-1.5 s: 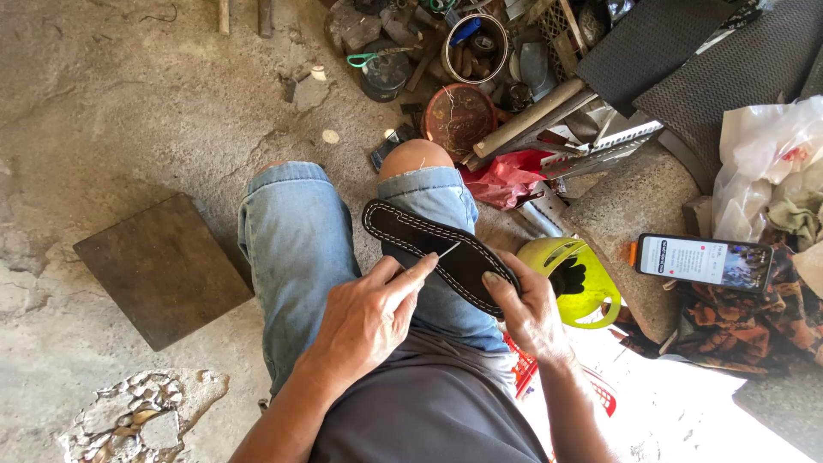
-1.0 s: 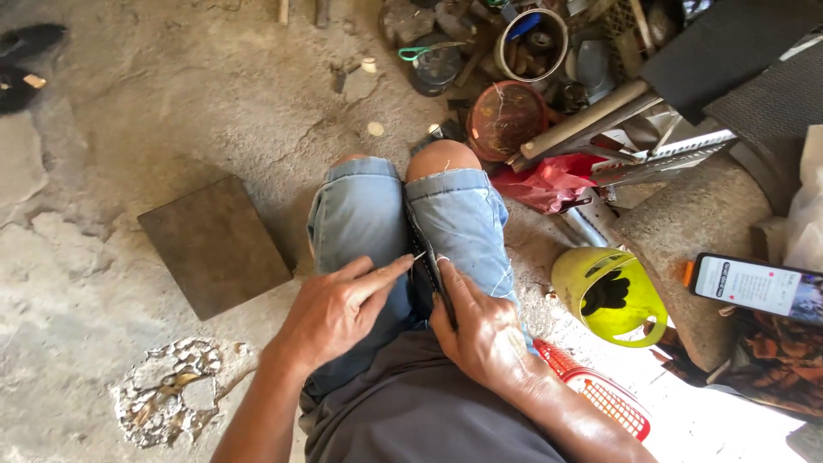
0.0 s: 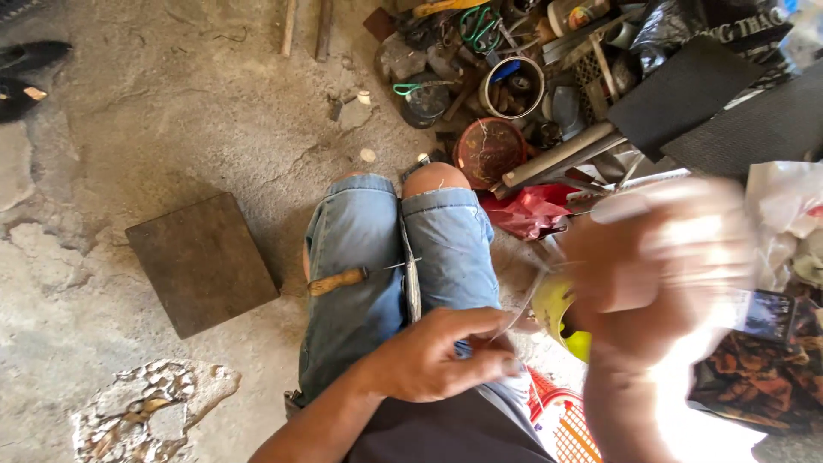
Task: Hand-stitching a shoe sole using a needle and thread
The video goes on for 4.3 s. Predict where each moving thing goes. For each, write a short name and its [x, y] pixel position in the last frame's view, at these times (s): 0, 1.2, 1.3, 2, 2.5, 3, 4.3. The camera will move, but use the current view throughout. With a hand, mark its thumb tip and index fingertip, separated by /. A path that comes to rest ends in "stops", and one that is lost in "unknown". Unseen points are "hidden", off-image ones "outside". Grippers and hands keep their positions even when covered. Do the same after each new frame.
black shoe sole with white stitching: [411, 277] [411, 277] [411, 277] [411, 277] [411, 277] [411, 277] [441, 264]
wooden-handled stitching awl: [345, 279] [345, 279] [345, 279] [395, 267] [222, 316] [362, 284] [401, 275]
white thread: [527, 298] [457, 295] [457, 296] [419, 252] [353, 276] [411, 266] hidden
left hand: [513, 364]/[538, 328] [425, 211]/[441, 190] [446, 227]/[460, 210] [399, 274]/[389, 280] [251, 315]/[206, 313] [385, 276]/[388, 250] [410, 299]/[414, 271]
right hand: [652, 211]/[637, 204] [542, 313]/[523, 315] [548, 325]/[529, 321] [444, 289]/[433, 257] [435, 298]/[436, 247] [441, 302]/[447, 267] [465, 280]/[462, 276]

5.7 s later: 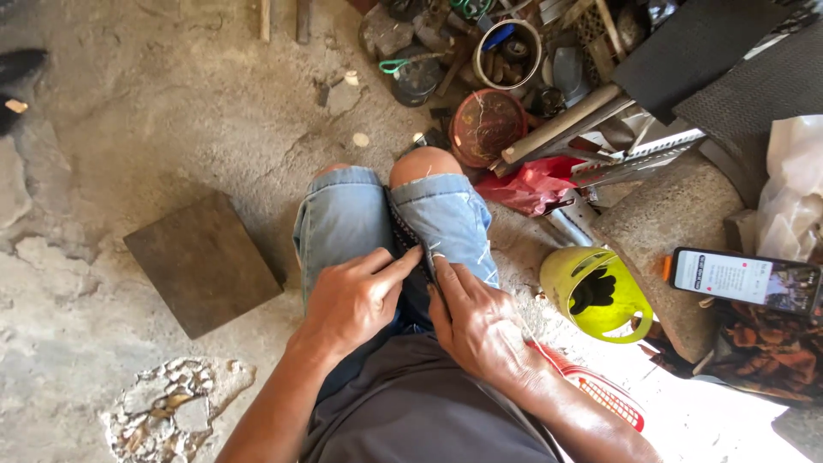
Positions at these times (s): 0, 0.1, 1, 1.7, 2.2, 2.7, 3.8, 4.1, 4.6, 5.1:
black shoe sole with white stitching: [414, 255] [413, 254] [398, 283] stops
white thread: [473, 257] [473, 257] [429, 261] [434, 207] [408, 240] [431, 224] [432, 218] [427, 210] [384, 211] [372, 228]
left hand: [395, 269]/[422, 253] [396, 267]/[425, 255] [395, 222]/[414, 208] [426, 253]/[442, 248] [408, 241]/[426, 237] [333, 251]/[348, 245] [355, 256]/[370, 242] [269, 261]/[291, 262] [174, 270]/[184, 262] [288, 242]/[271, 202]
right hand: [434, 288]/[432, 260] [427, 295]/[430, 264] [445, 295]/[450, 236] [538, 232]/[530, 225] [459, 261]/[456, 222] [553, 202]/[540, 200] [588, 190]/[561, 199] [615, 161]/[603, 174] [602, 157]/[586, 173] [437, 229]/[434, 224]

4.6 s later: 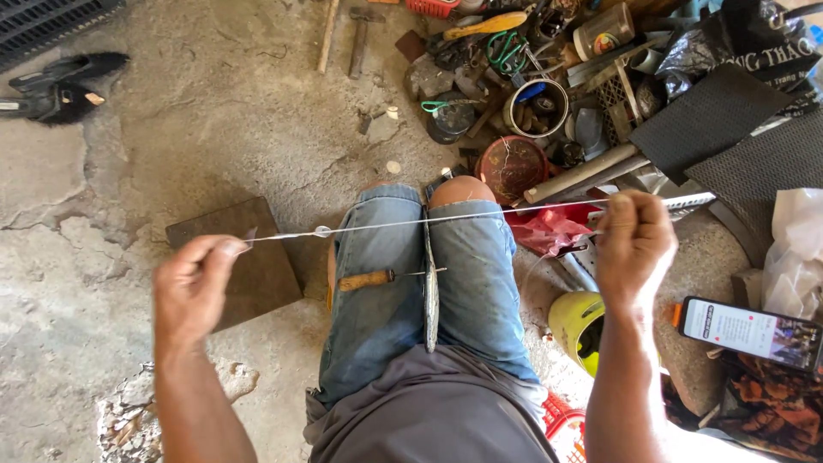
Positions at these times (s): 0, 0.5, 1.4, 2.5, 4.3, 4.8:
wooden-handled stitching awl: [370, 279] [370, 279] [414, 270] hidden hidden hidden
white thread: [424, 220] [414, 233] [417, 225] [377, 278] hidden hidden
left hand: [230, 250]/[238, 245] [345, 232]/[335, 196] [407, 274]/[409, 269] [312, 278]/[284, 264] unknown
right hand: [623, 196]/[608, 209] [474, 238]/[472, 235] [465, 272]/[458, 260] [426, 295]/[429, 246] [421, 321]/[431, 270] [433, 288]/[411, 243]

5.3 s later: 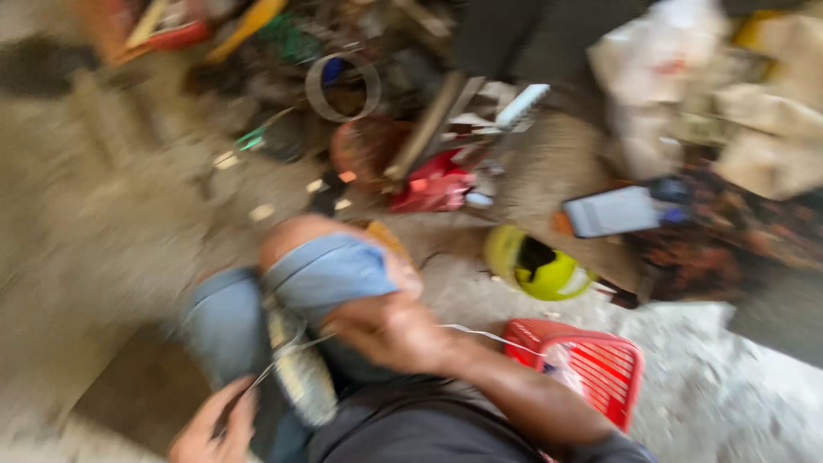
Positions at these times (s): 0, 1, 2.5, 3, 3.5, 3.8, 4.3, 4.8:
black shoe sole with white stitching: [298, 363] [298, 363] [298, 363] [298, 363] [298, 363] [287, 368] [314, 356] [296, 361]
wooden-handled stitching awl: [231, 409] [237, 426] [294, 374] [278, 375] [282, 387] [268, 409] hidden hidden
white thread: [309, 343] [304, 339] [306, 344] [310, 333] [310, 339] [307, 335] [295, 358] [300, 351]
left hand: [246, 393]/[250, 380] [255, 405]/[261, 394] [285, 365]/[300, 359] [278, 378]/[288, 366] [284, 381]/[289, 366] [272, 410]/[281, 410] [246, 373]/[257, 404] [213, 429]/[233, 445]
right hand: [340, 331]/[336, 337] [323, 316]/[327, 308] [305, 354]/[311, 347] [332, 330]/[318, 327] [313, 347]/[316, 341] [300, 427]/[291, 346] [326, 371]/[315, 323] [302, 403]/[306, 347]

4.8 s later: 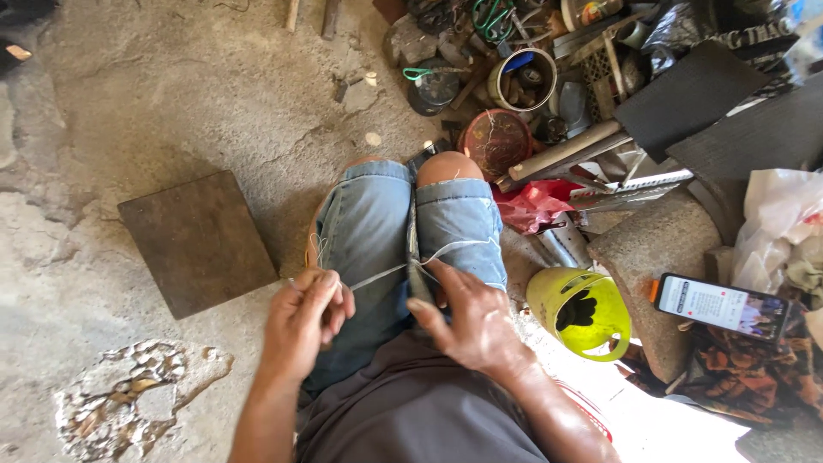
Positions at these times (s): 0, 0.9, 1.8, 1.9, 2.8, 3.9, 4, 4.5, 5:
wooden-handled stitching awl: hidden [386, 287] [415, 271] [417, 270] hidden [326, 261] [325, 261] [323, 272] [321, 285]
white thread: [411, 264] [435, 265] [463, 270] [462, 267] [465, 264] [378, 267] stops
small glue bottle with orange top: hidden hidden hidden hidden hidden outside outside [413, 231] [354, 267]
left hand: [333, 279]/[338, 303] [409, 293]/[399, 262] [449, 266]/[459, 261] [449, 265]/[458, 260] [443, 265]/[449, 255] [355, 252]/[357, 235] [354, 248]/[360, 233] [420, 239]/[427, 226] [358, 271]/[369, 259]
right hand: [412, 303]/[426, 263] [488, 269]/[486, 262] [474, 276]/[474, 241] [455, 277]/[456, 250] [499, 260]/[499, 267] outside outside [434, 267]/[430, 240] [440, 235]/[440, 229]

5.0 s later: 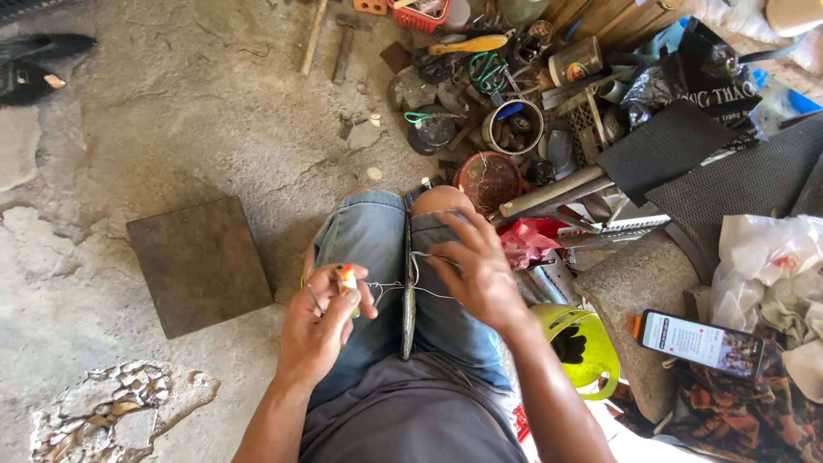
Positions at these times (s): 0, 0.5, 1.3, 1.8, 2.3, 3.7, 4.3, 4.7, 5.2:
wooden-handled stitching awl: [316, 301] hidden hidden hidden hidden [323, 305] [315, 295] [342, 296] [304, 290]
small glue bottle with orange top: [348, 286] [441, 304] [399, 323] [399, 324] [395, 329] [357, 275] [381, 261] [451, 255] outside
left hand: [352, 289]/[364, 279] [456, 314]/[449, 316] [396, 307]/[398, 340] [397, 306]/[410, 324] [394, 308]/[386, 341] [348, 265]/[365, 253] [359, 261]/[368, 243] [392, 289]/[396, 255] [349, 280]/[357, 268]
right hand: [431, 259]/[431, 254] [485, 300]/[479, 309] [415, 349]/[417, 350] [415, 350]/[414, 349] [410, 352]/[407, 347] [541, 383]/[549, 392] [501, 328]/[503, 311] [453, 282]/[454, 283] outside

